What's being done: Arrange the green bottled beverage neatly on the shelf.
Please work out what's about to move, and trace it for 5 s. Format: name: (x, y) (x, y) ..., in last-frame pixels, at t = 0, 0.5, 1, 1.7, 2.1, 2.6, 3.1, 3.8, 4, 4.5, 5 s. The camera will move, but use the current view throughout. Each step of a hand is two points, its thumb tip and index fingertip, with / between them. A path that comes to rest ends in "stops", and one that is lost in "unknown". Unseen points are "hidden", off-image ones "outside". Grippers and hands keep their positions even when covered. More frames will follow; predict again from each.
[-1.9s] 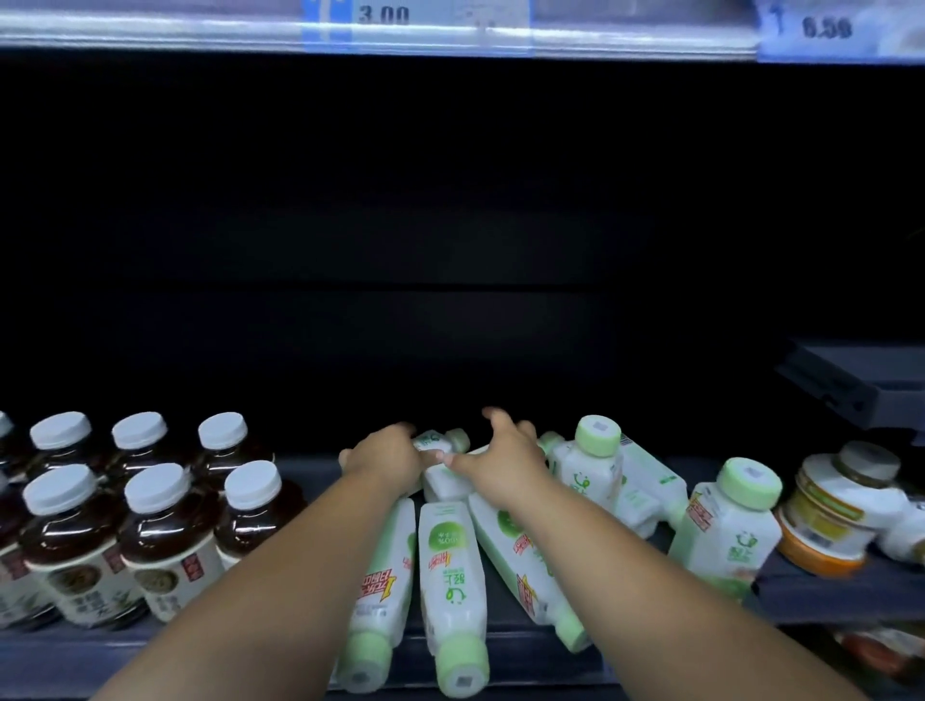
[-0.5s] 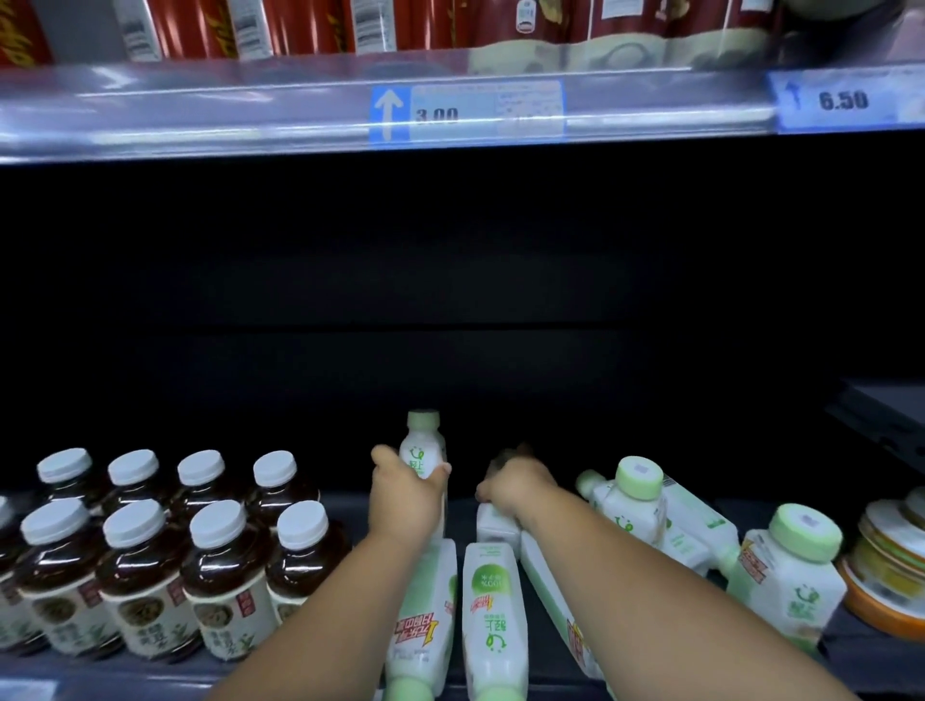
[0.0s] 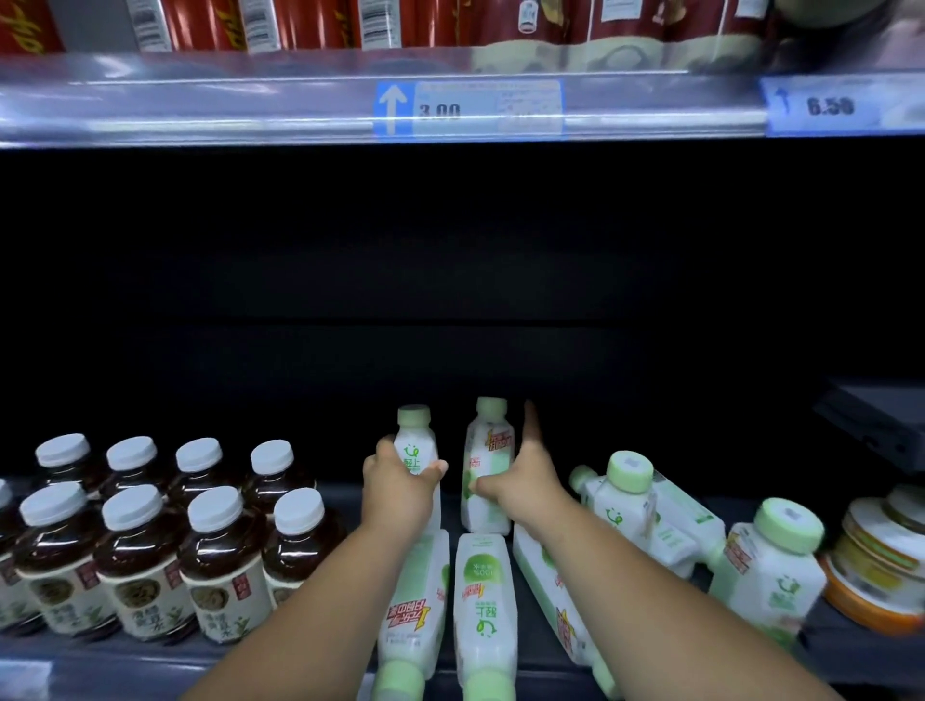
green-capped coconut water bottle: (416, 458) (430, 477) (423, 484) (431, 490) (429, 489) (424, 498) (420, 478) stops
green-capped coconut water bottle: (487, 463) (479, 477) (482, 482) (490, 487) (485, 487) (482, 495) (483, 460) stops
green-capped coconut water bottle: (415, 607) (415, 607) (415, 607) (415, 607) (415, 607) (415, 607) (417, 596) (425, 554) (420, 571) (416, 566) (413, 578)
green-capped coconut water bottle: (486, 610) (486, 610) (486, 610) (486, 610) (486, 610) (486, 610) (485, 608) (484, 572) (485, 578) (484, 576) (477, 582)
left hand: (441, 458)/(401, 449) (461, 491)/(431, 457) (438, 436)/(437, 420) (447, 441)/(455, 418) (441, 440)/(450, 424) (438, 479)/(448, 420) outside/(427, 697) (395, 599)/(431, 551) (407, 526)/(435, 503) (438, 510)/(412, 498) (425, 545)/(436, 512)
right hand: (467, 489)/(529, 400) (452, 505)/(480, 442) (479, 451)/(467, 414) (478, 439)/(476, 418) (473, 446)/(469, 427) (476, 464)/(477, 416) outside/(477, 687) (463, 596)/(467, 556) (458, 538)/(455, 519) (464, 532)/(458, 512) (457, 545)/(455, 513)

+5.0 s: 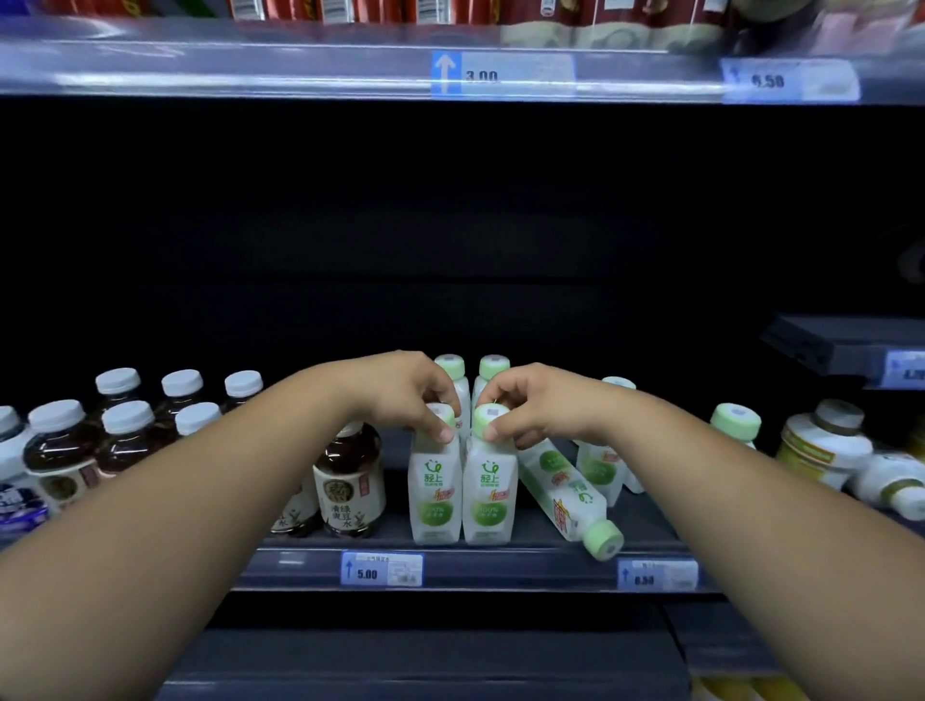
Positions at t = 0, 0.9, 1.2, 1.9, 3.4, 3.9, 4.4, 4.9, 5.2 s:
green-capped coconut water bottle: (452, 379) (438, 392) (429, 399) (471, 388) stops
green-capped coconut water bottle: (490, 374) (482, 394) (476, 403) (497, 389) (497, 389) (497, 389) (497, 389) (501, 397) hidden
green-capped coconut water bottle: (565, 496) (565, 496) (565, 496) (565, 496) (536, 448) (535, 442) (526, 437) (525, 384) (525, 384)
green-capped coconut water bottle: (603, 460) (603, 460) (603, 460) (629, 449) (652, 474) (639, 472) (596, 474) (547, 473) (551, 473)
left hand: (453, 439)/(459, 418) (445, 386)/(460, 372) (439, 399)/(452, 386) (615, 472)/(627, 436) (566, 404)/(541, 384) (567, 402)/(546, 383) (561, 378)/(549, 369) (507, 406)/(518, 383) (560, 401)/(559, 374)
right hand: (480, 436)/(476, 416) (480, 385)/(475, 375) (475, 396)/(468, 388) (617, 399)/(598, 368) (640, 425)/(619, 400) (632, 424)/(611, 401) (592, 429)/(570, 402) (537, 425)/(519, 397) (644, 403)/(624, 363)

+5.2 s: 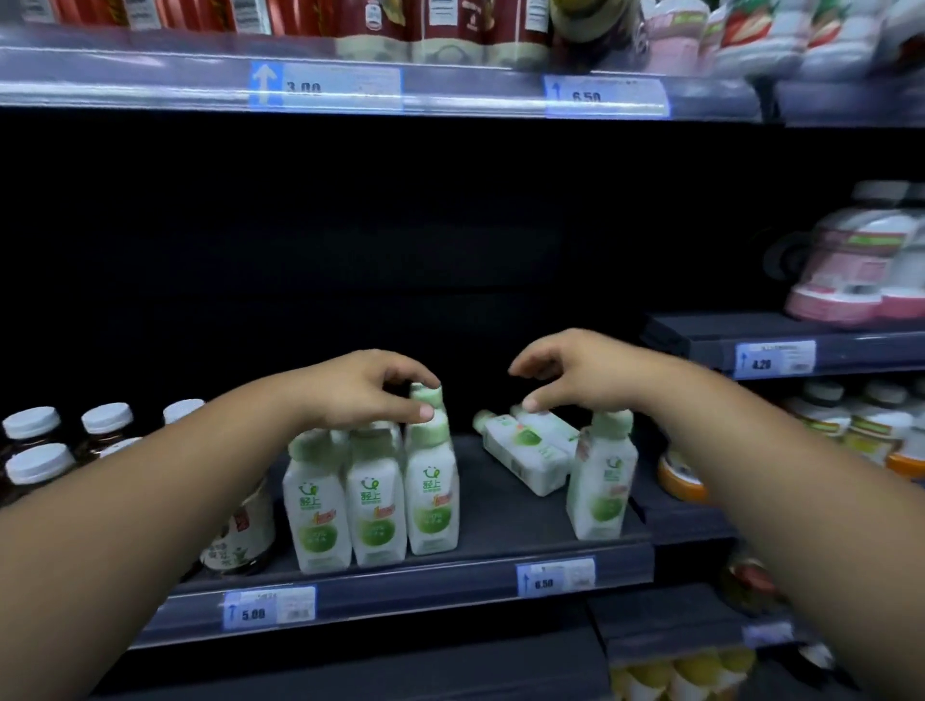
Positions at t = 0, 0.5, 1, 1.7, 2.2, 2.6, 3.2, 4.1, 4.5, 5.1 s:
green-capped coconut water bottle: (601, 477) (584, 478) (489, 487) stops
green-capped coconut water bottle: (523, 451) (523, 451) (523, 451) (549, 468) (551, 459) (552, 458) (533, 453) (472, 405) stops
green-capped coconut water bottle: (554, 431) (554, 431) (554, 431) (554, 431) (554, 431) (554, 431) (554, 431) (580, 434) (571, 438) (594, 472)
left hand: (435, 413)/(443, 386) (440, 458)/(458, 413) (432, 470)/(457, 408) (436, 473)/(462, 422) (449, 463)/(460, 417) (444, 464)/(456, 414) (443, 462)/(455, 413) (508, 451)/(504, 382) (513, 449)/(506, 413) (512, 446)/(503, 418)
right hand: (523, 409)/(508, 370) (578, 432)/(563, 411) (484, 438)/(473, 413) (553, 468)/(572, 481) (547, 452)/(549, 462) (535, 455)/(537, 413) (525, 404)/(519, 383) (548, 424)/(546, 412) (574, 471)/(588, 446) (555, 412)/(554, 391)

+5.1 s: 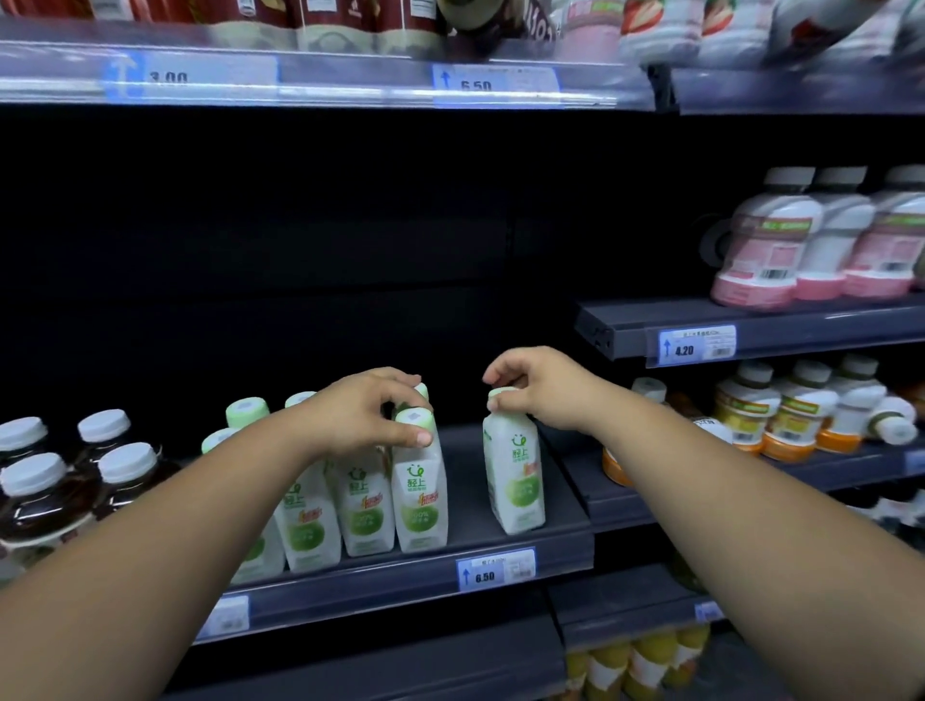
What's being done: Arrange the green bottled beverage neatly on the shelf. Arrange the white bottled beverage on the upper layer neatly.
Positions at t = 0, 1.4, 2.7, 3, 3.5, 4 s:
green-capped coconut water bottle: (419, 395) (419, 395) (408, 420) (412, 396) stops
green-capped coconut water bottle: (513, 465) (471, 480) stops
left hand: (431, 443)/(435, 414) (316, 394)/(328, 379) (374, 395)/(385, 386) (418, 440)/(427, 398) (438, 446)/(436, 379) (332, 391)/(324, 301)
right hand: (488, 406)/(487, 385) (361, 385)/(365, 366) (384, 394)/(392, 400) (431, 409)/(436, 387) (457, 425)/(453, 378) (393, 376)/(387, 321)

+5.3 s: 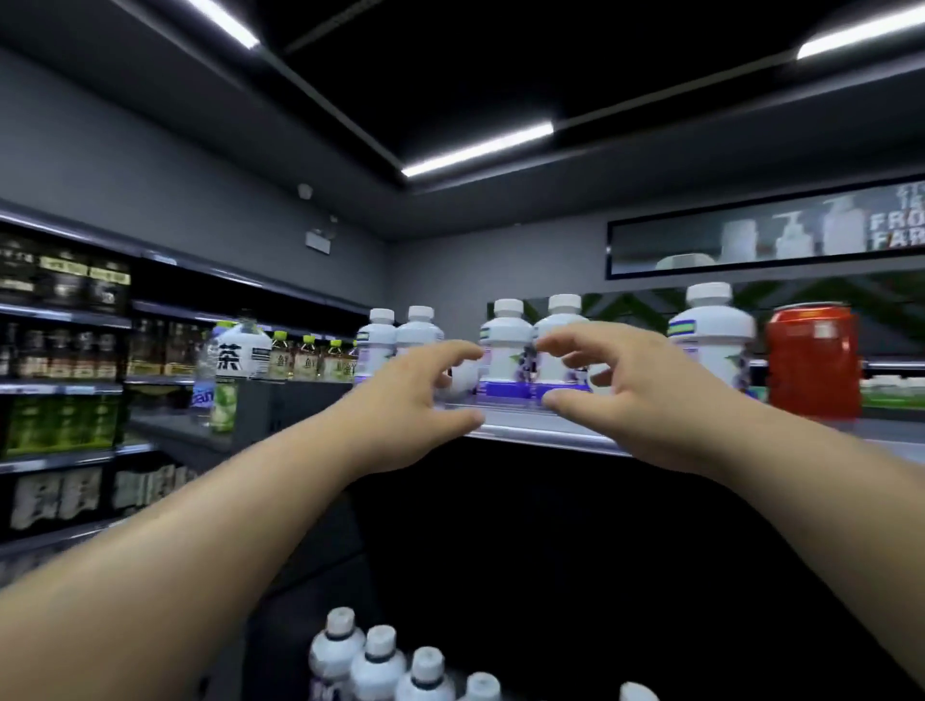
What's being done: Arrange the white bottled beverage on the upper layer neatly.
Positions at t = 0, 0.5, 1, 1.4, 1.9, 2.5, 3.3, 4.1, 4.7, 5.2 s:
white and purple grape juice bottle: (376, 348) (376, 348) (376, 348) (372, 357) (371, 356) (372, 356) (376, 356) (380, 373) stops
white and purple grape juice bottle: (419, 332) (419, 332) (419, 332) (415, 357) (416, 357) (421, 356) (422, 356) (400, 359) stops
white and purple grape juice bottle: (461, 377) (461, 377) (461, 377) (461, 377) (461, 377) (461, 377) (461, 377) (453, 374) (466, 355) (466, 355)
left hand: (482, 414)/(487, 351) (356, 346)/(369, 312) (382, 340)/(394, 304) (385, 351)/(395, 308) (384, 344)/(386, 311) (382, 343)/(386, 315) (375, 345)/(383, 320) (409, 351)/(430, 316) (413, 349)/(431, 324) (413, 343)/(428, 326)
right hand: (543, 395)/(527, 349) (390, 353)/(393, 321) (388, 342)/(400, 302) (395, 345)/(406, 302) (390, 346)/(410, 313) (386, 350)/(410, 307) (402, 347)/(409, 314) (422, 399)/(421, 361) (439, 308)/(445, 312) (441, 309)/(453, 312)

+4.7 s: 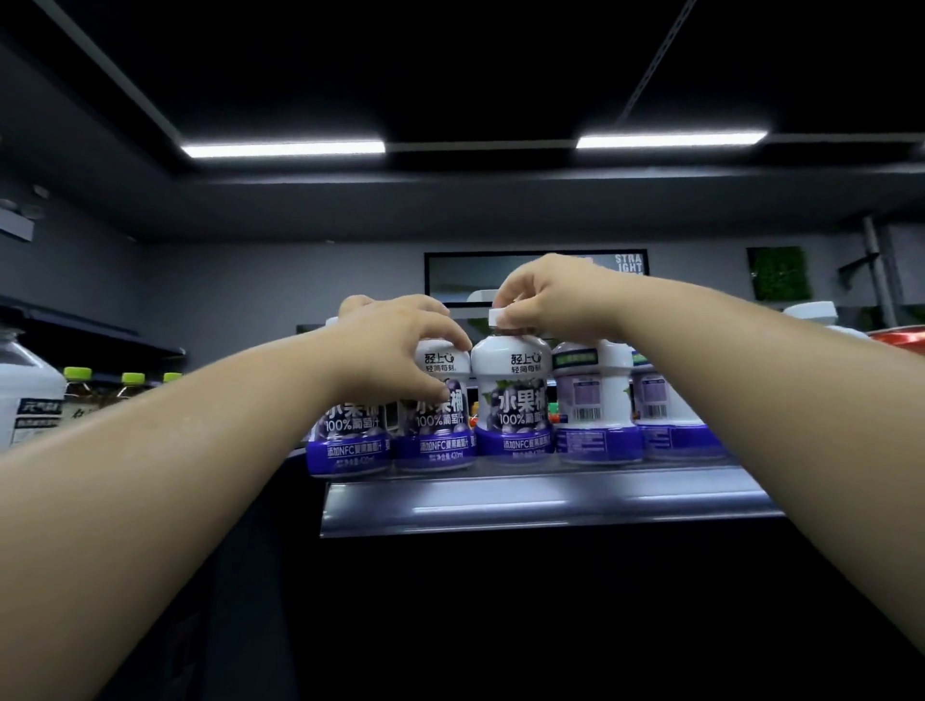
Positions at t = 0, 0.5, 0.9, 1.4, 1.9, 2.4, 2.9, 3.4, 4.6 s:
left hand: (455, 386)/(477, 345) (455, 375)/(476, 347) (458, 377)/(478, 349) (550, 355)/(549, 300) (553, 372)/(542, 320) (555, 370)/(545, 317) (553, 369)/(546, 320) (652, 366)/(621, 308) (640, 369)/(621, 311)
right hand: (491, 319)/(496, 326) (491, 321)/(504, 327) (492, 315)/(501, 330) (567, 326)/(578, 324) (576, 315)/(562, 312) (569, 331)/(573, 324) (574, 321)/(568, 328) (645, 330)/(658, 324) (662, 328)/(649, 325)

